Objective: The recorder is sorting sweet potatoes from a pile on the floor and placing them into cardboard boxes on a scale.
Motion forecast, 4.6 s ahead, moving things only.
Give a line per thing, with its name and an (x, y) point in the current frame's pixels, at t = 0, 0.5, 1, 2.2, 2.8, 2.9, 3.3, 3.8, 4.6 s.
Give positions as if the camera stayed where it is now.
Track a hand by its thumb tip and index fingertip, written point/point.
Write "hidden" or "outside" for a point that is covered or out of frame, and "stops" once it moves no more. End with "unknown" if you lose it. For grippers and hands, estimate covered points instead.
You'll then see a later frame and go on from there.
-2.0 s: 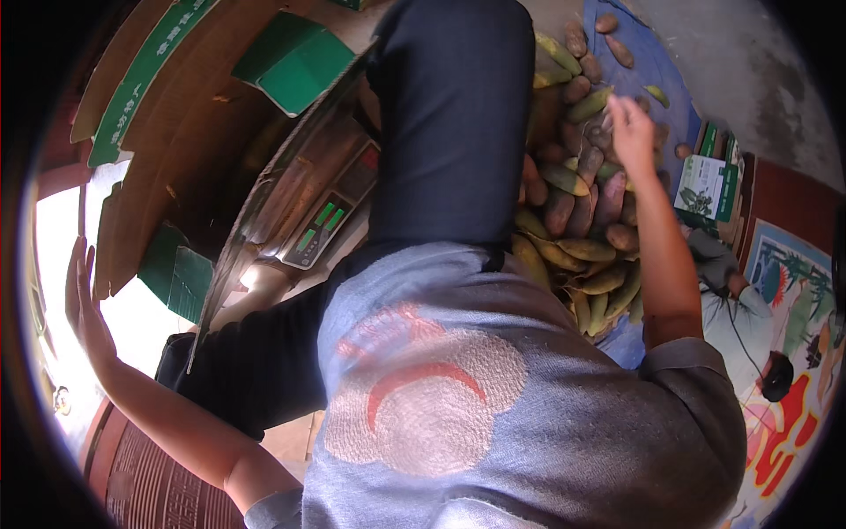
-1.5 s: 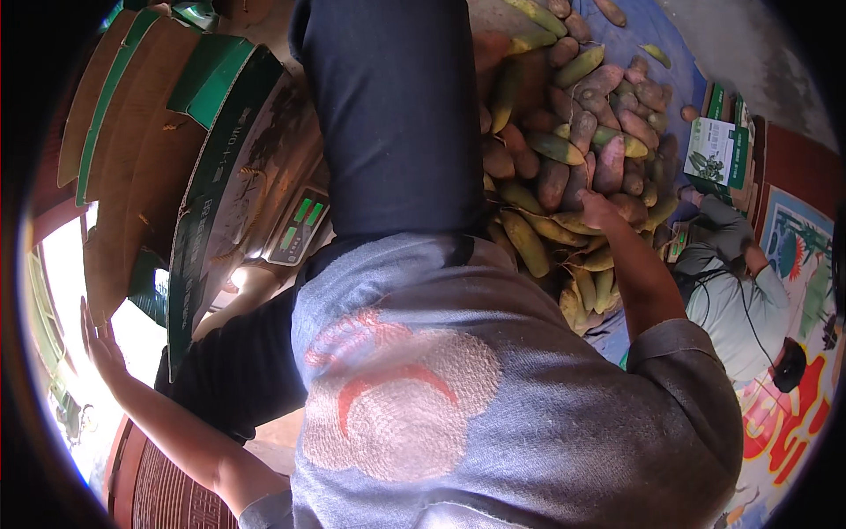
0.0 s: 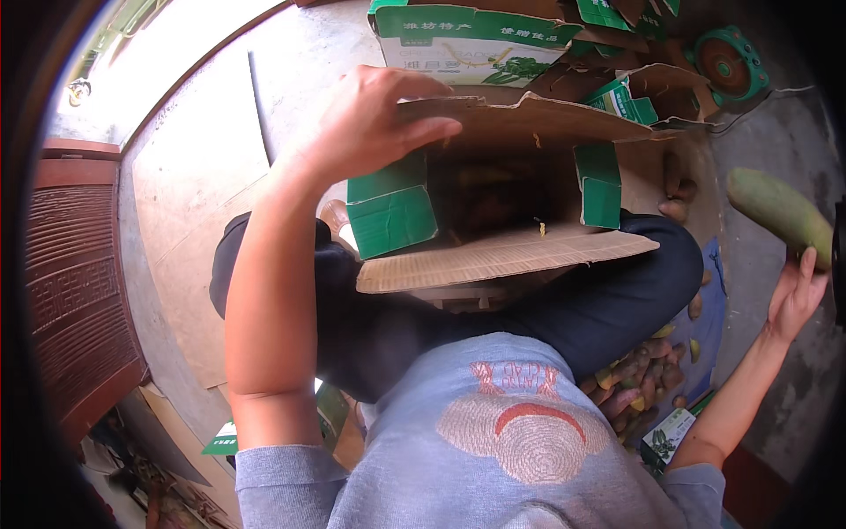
green and white cardboard box: (492, 188) (489, 195) (490, 205) (486, 189) (486, 189) (486, 189) (486, 189) (497, 201) (494, 215)
green radish with a long root: (780, 214) (487, 182) hidden hidden hidden hidden hidden hidden hidden
long green radish: (539, 408) (539, 408) (539, 408) (539, 408) (557, 391) (557, 389) (615, 374) (660, 195) (477, 170)
left hand: (448, 112)/(440, 90) (424, 93)/(416, 86) (422, 103)/(413, 96) (270, 52)/(277, 44) (273, 52)/(279, 46) (293, 44)/(299, 38) (362, 33)/(372, 26) (467, 113)/(452, 95) (435, 118)/(423, 103)
right hand: (809, 251)/(814, 227) (508, 192)/(487, 158) (563, 176)/(548, 149) (551, 412)/(560, 402) (548, 413)/(566, 394) (547, 413)/(567, 394) (610, 392)/(622, 375) (707, 253)/(708, 198) (501, 195)/(481, 181)

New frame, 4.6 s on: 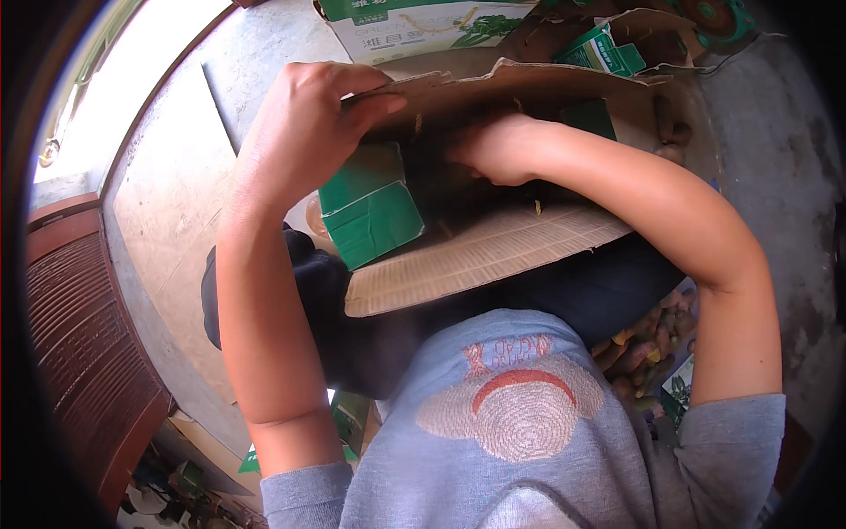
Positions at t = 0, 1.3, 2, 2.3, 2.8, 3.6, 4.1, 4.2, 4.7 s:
green and white cardboard box: (482, 192) (477, 166) (477, 166) (477, 166) (478, 178) (468, 177) (473, 170) stops
thick green radish: hidden (543, 374) (573, 348) (730, 266) (559, 114) (466, 172) stops
left hand: (393, 105)/(378, 89) (191, 76)/(219, 65) (199, 71)/(229, 59) (271, 38)/(301, 32) (376, 103)/(358, 93) (361, 113)/(353, 101) (226, 62)/(254, 48) (226, 62)/(251, 50) (187, 76)/(211, 63)
right hand: (487, 169)/(464, 156) (556, 356)/(564, 340) (586, 332)/(605, 319) (735, 269)/(749, 267) (579, 150)/(608, 82) (787, 204)/(786, 177) (635, 303)/(635, 292) (618, 318)/(617, 308) (595, 352)/(595, 357)

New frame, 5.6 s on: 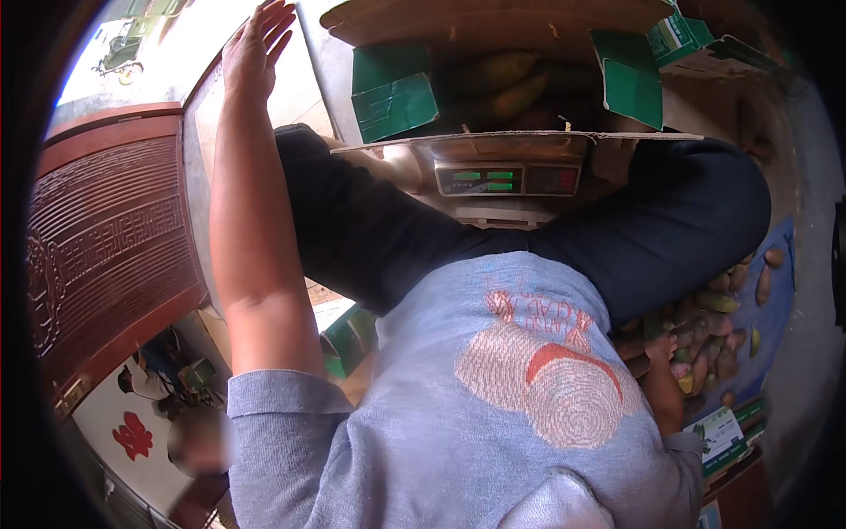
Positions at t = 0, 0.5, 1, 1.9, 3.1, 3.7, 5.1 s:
green and white cardboard box: (509, 79) (509, 79) (509, 79) (509, 79) (509, 79) (509, 79) (190, 101)
short green radish with a yellowish end: hidden hidden (735, 321) (575, 56) (557, 119) stops
left hand: (257, 11)/(280, 4) outside outside outside outside outside (127, 127)/(123, 135)
right hand: (649, 344)/(668, 331) (647, 340)/(664, 337) (727, 307)/(738, 306) (590, 43)/outside (714, 295)/(719, 286) (755, 289)/(768, 281) (211, 27)/(202, 32)

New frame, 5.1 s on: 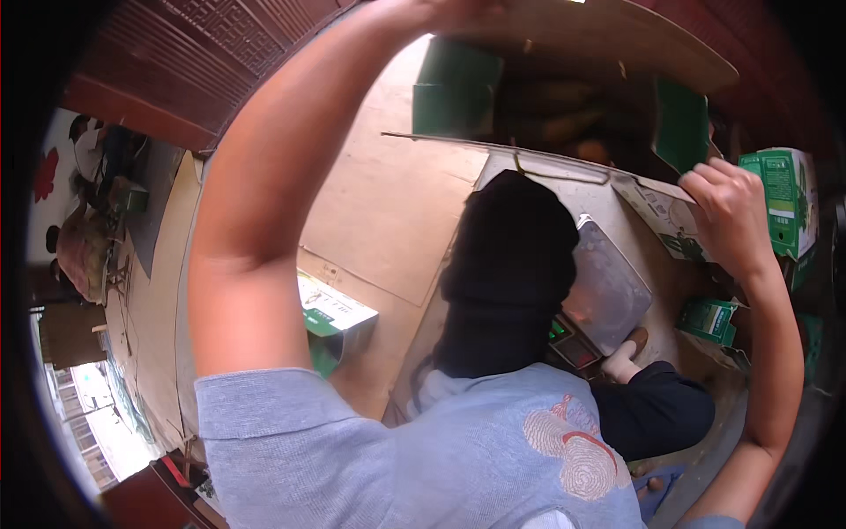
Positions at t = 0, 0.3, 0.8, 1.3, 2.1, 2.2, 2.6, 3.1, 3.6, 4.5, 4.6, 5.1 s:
green and white cardboard box: (558, 99) (408, 106) (313, 250) (307, 257) (289, 255) (291, 254) (286, 242) (284, 232) (506, 295) stops
green and white cardboard box: (716, 331) (716, 331) (716, 331) (716, 331) (716, 331) (716, 331) (716, 331) (716, 331) (728, 335) (702, 294) (697, 290) (650, 300)
left hand: (499, 6)/outside (306, 35)/(303, 30) (247, 178)/(250, 180) (245, 171)/(254, 148) (384, 275)/(383, 263) (384, 276)/(381, 265) (377, 280)/(381, 266) (394, 227)/(397, 220) (638, 58)/(647, 50) (722, 217)/(712, 201) (723, 215)/(713, 198) (658, 228)/(660, 219)
right hand: (699, 194)/(700, 195) (548, 158)/(544, 155) (372, 316)/(369, 313) (712, 262)/(720, 227) (751, 376)/(764, 364) (753, 374)/(766, 362) (764, 395)/(774, 387) (741, 381)/(753, 366) (736, 371)/(737, 362) (759, 348)/(758, 346) (751, 340)/(750, 340) (634, 326)/(638, 323)

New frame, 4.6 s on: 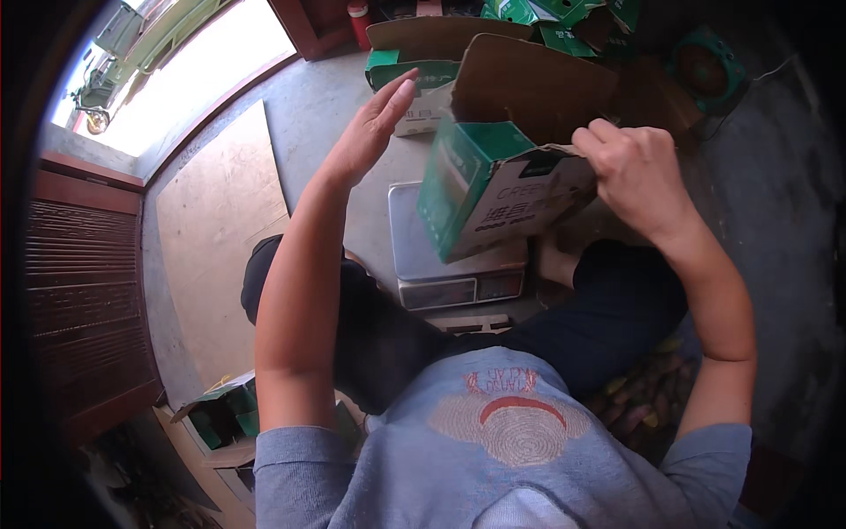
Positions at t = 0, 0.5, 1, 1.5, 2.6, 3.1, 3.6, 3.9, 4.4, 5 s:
green and white cardboard box: (516, 156) (478, 216) (472, 217) (462, 212) (480, 222) (480, 222) (467, 242) (473, 246) (494, 220) (494, 220)
large brownish sweet potato: hidden hidden hidden (604, 359) (626, 377) (594, 200) hidden hidden hidden hidden
left hand: (409, 86)/(415, 75) (391, 166)/(393, 153) (394, 167)/(387, 155) (326, 179)/(324, 164) (308, 104)/(319, 63) (430, 159)/(437, 124) (416, 162)/(428, 153) (417, 164)/(429, 155) (385, 114)/(411, 112) (289, 127)/(292, 113)
right hand: (605, 150)/(602, 152) (423, 291)/(421, 286) (737, 289)/(747, 274) (603, 354)/(610, 341) (624, 355)/(649, 341) (613, 233)/(618, 161) (431, 248)/(428, 221) (434, 248)/(425, 224) (662, 178)/(655, 148) (611, 348)/(615, 343)

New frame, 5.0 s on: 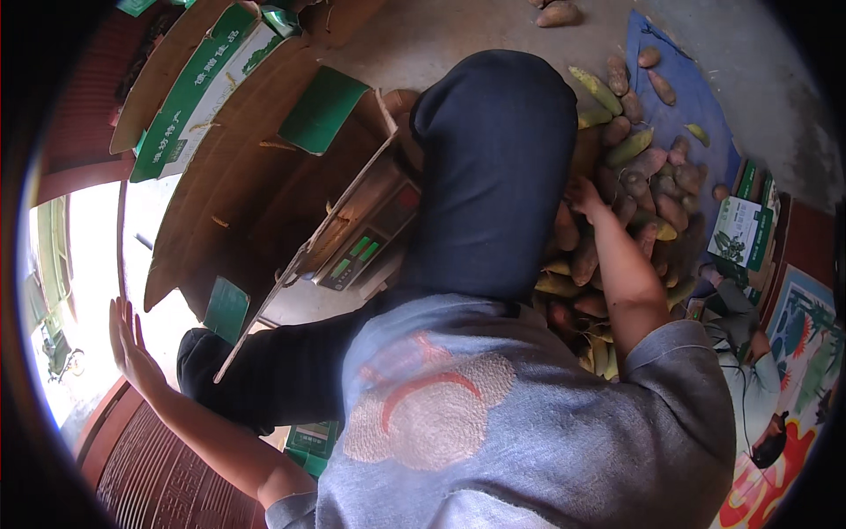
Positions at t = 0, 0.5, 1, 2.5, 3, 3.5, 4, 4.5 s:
green and white cardboard box: (278, 205) (278, 205) (278, 205) (286, 243) (289, 241) (278, 216) stops
reddish sweet potato: hidden hidden hidden (310, 193) (287, 218) hidden hidden hidden
left hand: (116, 322)/(113, 302) (133, 371)/(127, 358) (146, 371)/(123, 347) (166, 276)/(164, 256) (166, 277)/(163, 255) (129, 293)/(122, 254) (104, 323)/(101, 294) (135, 339)/(130, 323)
right hand: (560, 186)/(563, 176) (513, 172)/(523, 159) (547, 145)/(553, 132) (319, 197)/(309, 176) (295, 224)/(285, 213) outside (580, 156)/(575, 163) (549, 228)/(570, 212)

